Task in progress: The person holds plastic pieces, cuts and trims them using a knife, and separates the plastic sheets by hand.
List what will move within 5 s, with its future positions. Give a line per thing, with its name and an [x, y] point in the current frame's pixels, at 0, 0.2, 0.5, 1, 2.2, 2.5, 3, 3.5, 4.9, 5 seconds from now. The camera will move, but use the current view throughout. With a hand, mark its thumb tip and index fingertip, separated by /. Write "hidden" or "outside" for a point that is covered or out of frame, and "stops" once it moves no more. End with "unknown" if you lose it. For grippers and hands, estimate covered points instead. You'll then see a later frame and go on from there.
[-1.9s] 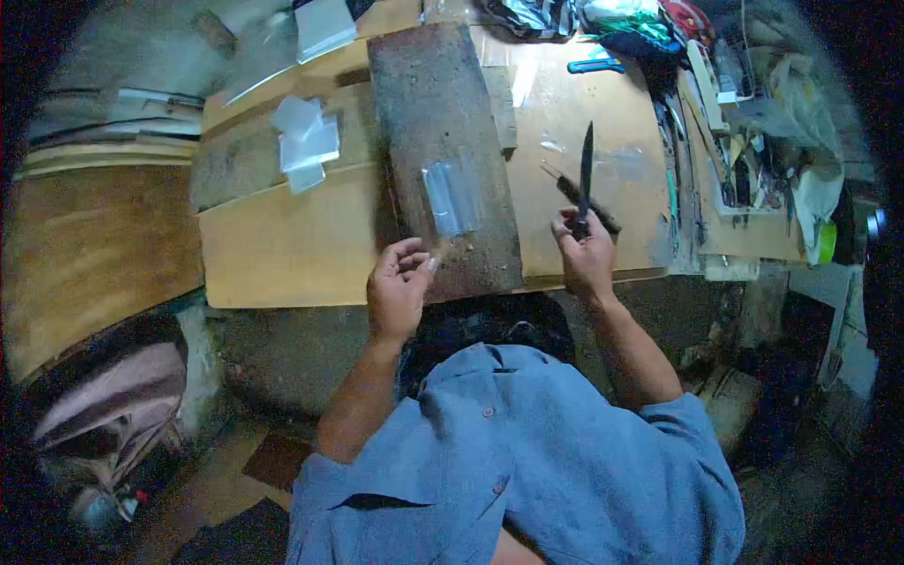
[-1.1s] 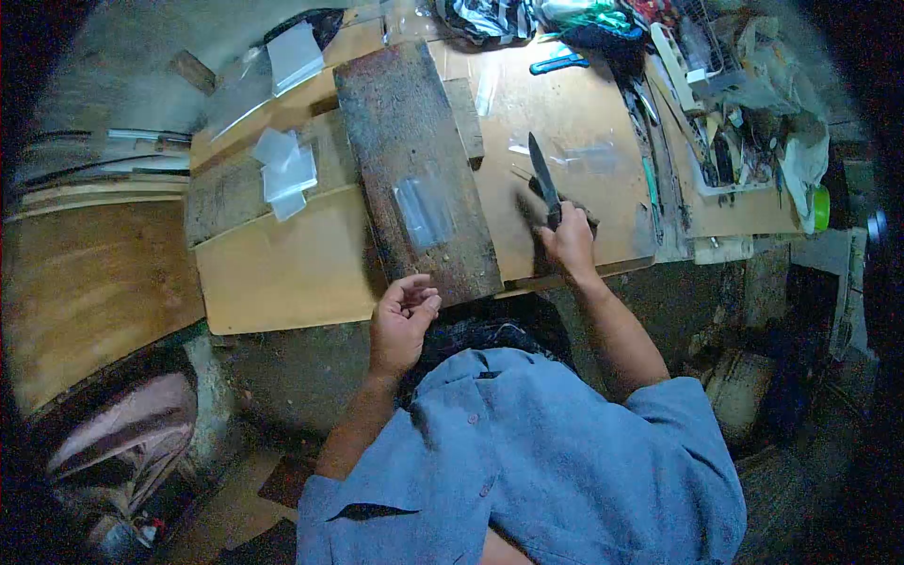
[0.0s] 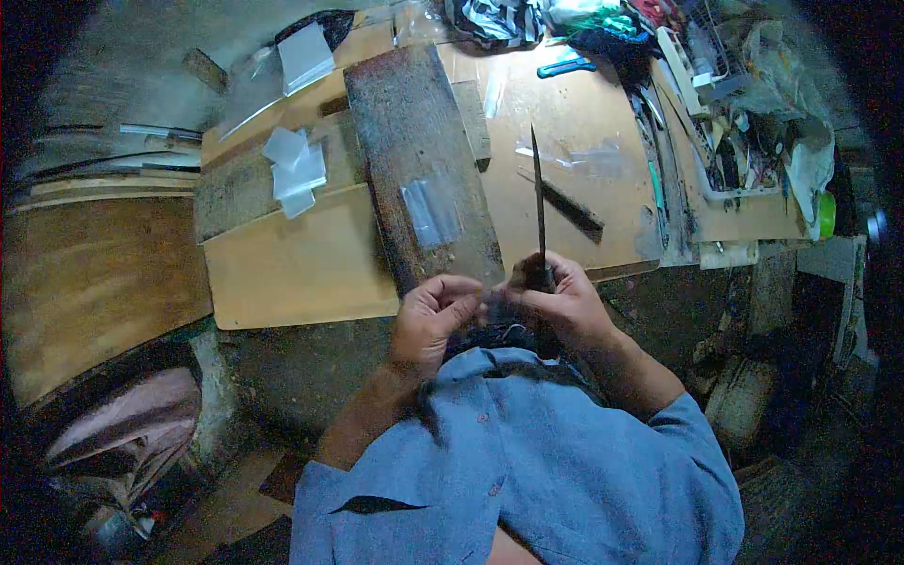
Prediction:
knife with dark handle: [541, 233] [548, 238] [530, 239] [497, 243] [496, 245] [481, 265] [484, 258] [506, 253] [489, 270] [489, 267]
clear plastic sheet: [489, 297] [477, 278] [458, 281] [428, 297] [438, 291] [437, 299] [435, 300] [430, 293] [454, 297] [455, 308]
left hand: [475, 297]/[477, 287] [455, 290]/[455, 288] [421, 297]/[433, 301] [406, 308]/[409, 308] [423, 304]/[426, 302] [429, 307]/[431, 300] [408, 309]/[408, 306] [403, 312]/[417, 317] [443, 319]/[448, 329] [435, 312]/[446, 325]
right hand: [512, 297]/[509, 276] [512, 303]/[512, 265] [498, 299]/[499, 272] [478, 303]/[472, 291] [464, 307]/[460, 275] [448, 334]/[446, 296] [461, 323]/[459, 299] [483, 299]/[478, 288] [481, 321]/[472, 310] [477, 318]/[469, 308]

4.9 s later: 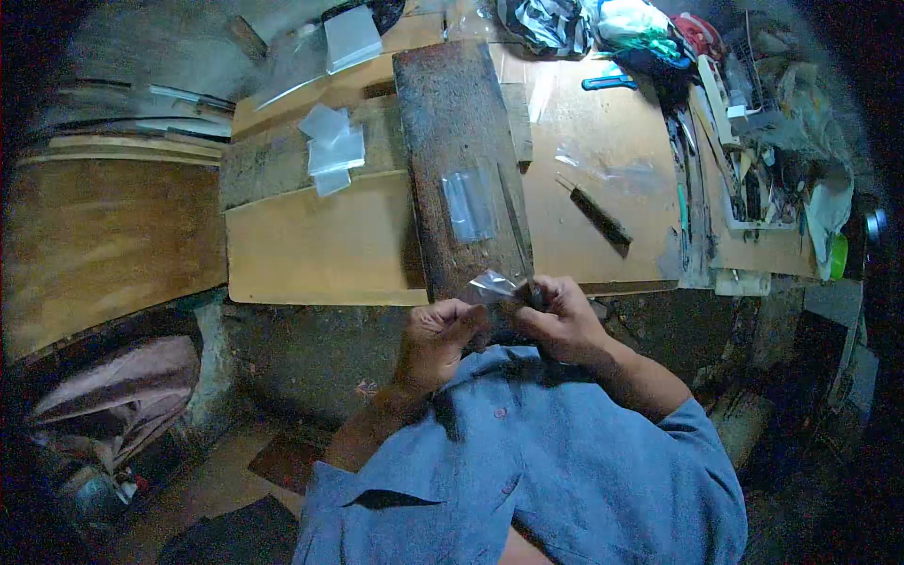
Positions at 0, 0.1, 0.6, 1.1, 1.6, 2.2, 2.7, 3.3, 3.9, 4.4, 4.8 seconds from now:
knife with dark handle: [530, 268] [530, 266] [527, 304] [522, 302] [509, 307] [514, 253] [547, 246] [530, 228] [534, 307] [529, 314] [528, 314]
clear plastic sheet: [493, 291] [494, 302] [432, 263] [477, 292] [487, 318] [489, 297] [471, 288] [495, 302] [438, 271] stops
left hand: [480, 312]/[482, 323] [475, 304]/[482, 318] [422, 276]/[436, 288] [479, 319]/[485, 321] [500, 338]/[501, 336] [489, 290]/[493, 283] [460, 293]/[468, 289] [483, 310]/[484, 313] [410, 276]/[420, 283] stops
right hand: [516, 318]/[509, 306] [513, 314]/[506, 303] [554, 333]/[557, 322] [545, 328]/[554, 324] [535, 332]/[550, 320] [512, 330]/[511, 302] [509, 301]/[523, 276] [519, 304]/[522, 269] [567, 339]/[562, 312] stops

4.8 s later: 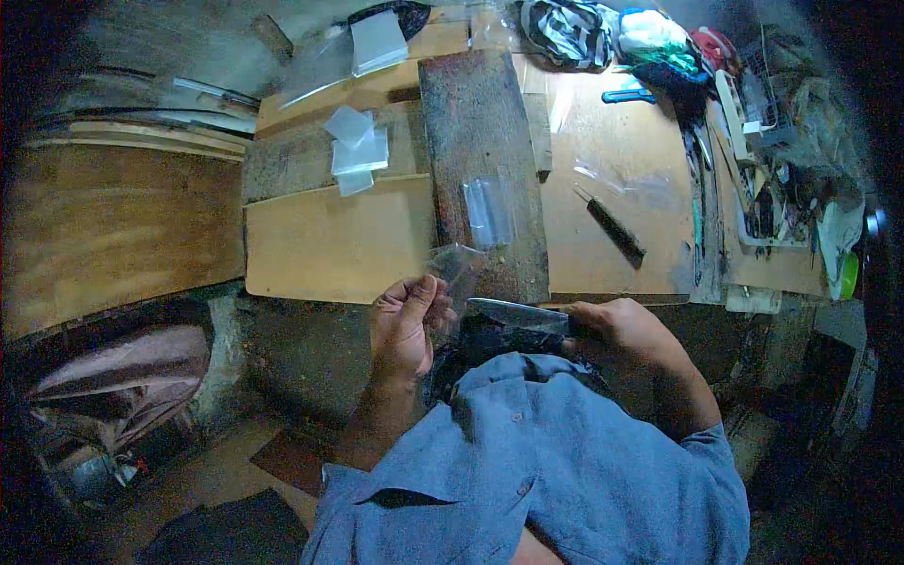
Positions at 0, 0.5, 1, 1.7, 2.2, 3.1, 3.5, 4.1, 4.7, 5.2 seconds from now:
knife with dark handle: [541, 319] [537, 310] [523, 305] [555, 243] [593, 285] [604, 311] [598, 305] [583, 293] [573, 276] [561, 271]
clear plastic sheet: [452, 278] [469, 270] [499, 315] [515, 295] [501, 282] [545, 295] [573, 318] [575, 310] [555, 297] [546, 293]
left hand: [424, 277]/[436, 284] [453, 284]/[455, 286] [502, 322]/[502, 326] [518, 317]/[523, 313] [487, 291]/[496, 303] [538, 305]/[539, 309] [572, 331]/[570, 329] [579, 330]/[576, 336] [561, 322]/[561, 324] [540, 304]/[548, 310]
right hand: [571, 347]/[568, 318] [569, 339]/[565, 312] [553, 326]/[557, 309] [549, 303]/[543, 294] [615, 317]/[618, 311] [632, 339]/[638, 329] [624, 333]/[631, 318] [610, 320]/[623, 305] [600, 304]/[611, 289] [592, 302]/[605, 285]

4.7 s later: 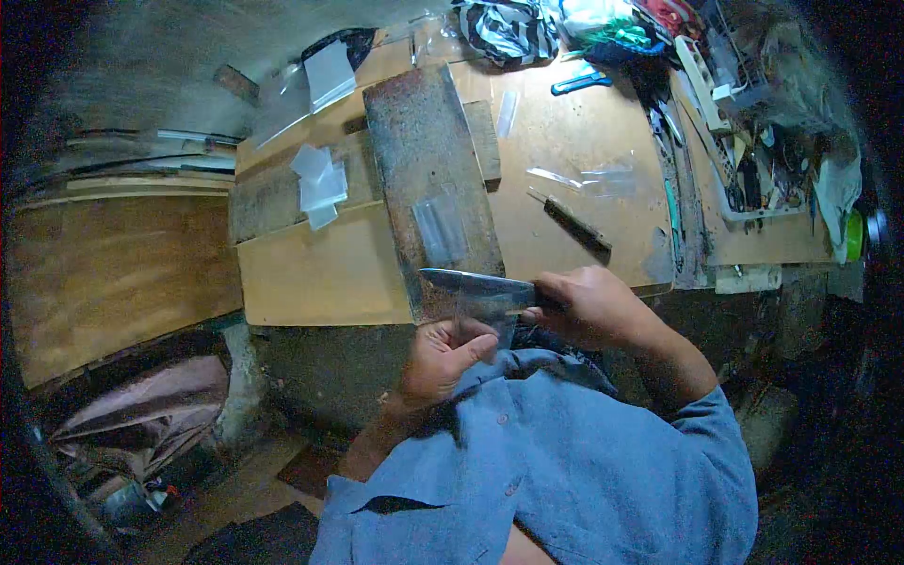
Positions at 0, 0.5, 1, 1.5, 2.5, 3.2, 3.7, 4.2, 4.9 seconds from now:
knife with dark handle: [504, 290] [490, 287] [482, 279] [472, 284] [472, 299] [476, 287] [470, 295] [473, 226] [520, 114]
clear plastic sheet: [484, 314] [475, 310] [460, 311] [456, 314] [463, 319] [463, 316] [464, 316] [454, 294] [439, 230]
left hand: [491, 337]/[494, 339] [466, 322]/[478, 326] [425, 322]/[456, 333] [439, 329]/[447, 343] [449, 330]/[451, 325] [437, 316]/[455, 317] [459, 328]/[463, 330] [450, 309]/[455, 313] [401, 314]/[396, 299]
right hand: [533, 316]/[549, 298] [523, 315]/[541, 295] [513, 305]/[533, 291] [502, 310]/[519, 288] [509, 321]/[523, 299] [516, 311]/[521, 288] [514, 314]/[517, 291] [475, 288]/[474, 262] [507, 145]/[522, 140]

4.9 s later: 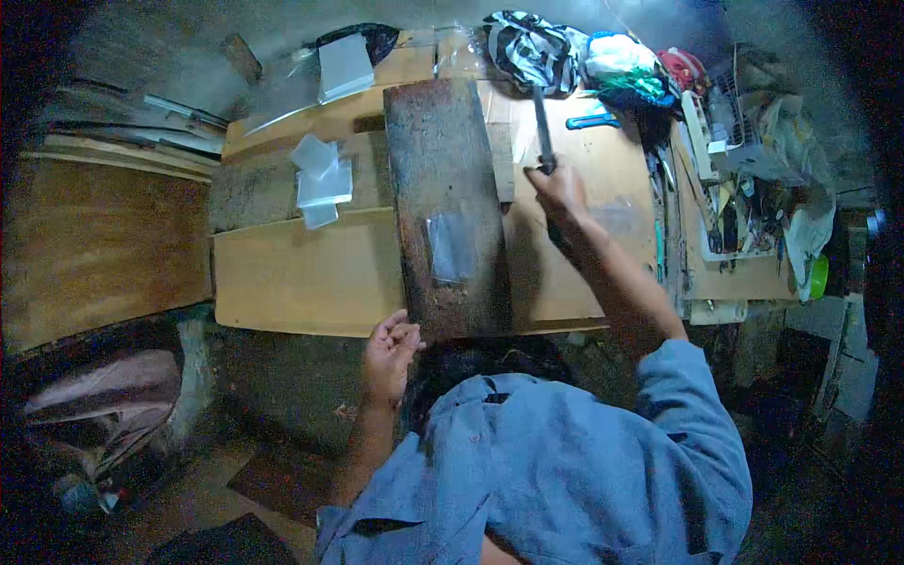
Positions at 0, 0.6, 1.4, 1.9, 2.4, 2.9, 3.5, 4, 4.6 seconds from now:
knife with dark handle: [545, 144] [540, 114] [537, 112] [557, 222] [554, 291] [549, 300] [566, 291] [587, 298] [586, 292]
clear plastic sheet: [521, 138] [523, 135] [526, 132] [544, 266] [534, 354] [538, 342] [548, 339] [547, 350] [522, 341]
left hand: [416, 330]/[404, 313] [413, 351]/[406, 337] [440, 366]/[429, 346] [491, 346]/[481, 320] [531, 344]/[531, 347] [523, 350]/[526, 350] [534, 360]/[531, 345] [527, 355]/[522, 355] [509, 359]/[489, 324]
right hand: [529, 171]/[542, 169] [523, 137]/[543, 140] [535, 133]/[539, 138] [552, 274]/[551, 265] [544, 354]/[543, 329] [550, 359]/[539, 336] [555, 337]/[550, 333] [553, 361]/[555, 319] [545, 346]/[551, 322]

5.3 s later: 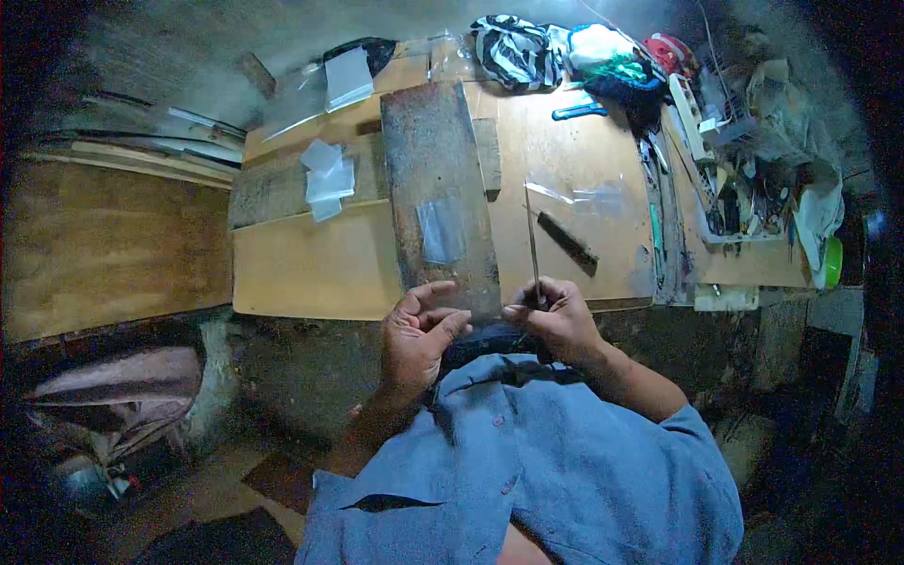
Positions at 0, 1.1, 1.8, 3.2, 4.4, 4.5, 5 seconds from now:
knife with dark handle: [535, 271] [532, 266] [540, 267] [539, 254] [530, 254] [534, 254] [545, 256]
clear plastic sheet: [482, 308] [475, 314] [472, 313] [487, 312] [469, 291] stops
left hand: [462, 315]/[449, 286] [448, 316]/[449, 308] [442, 313]/[443, 312] [468, 322]/[467, 328] [448, 293]/[451, 292] [443, 292]/[448, 295] [438, 289]/[451, 304]
right hand: [511, 315]/[512, 308] [516, 323]/[503, 291] [507, 304]/[510, 283] [517, 303]/[518, 274] [495, 301]/[504, 267] [497, 298]/[508, 267] [507, 290]/[519, 263]

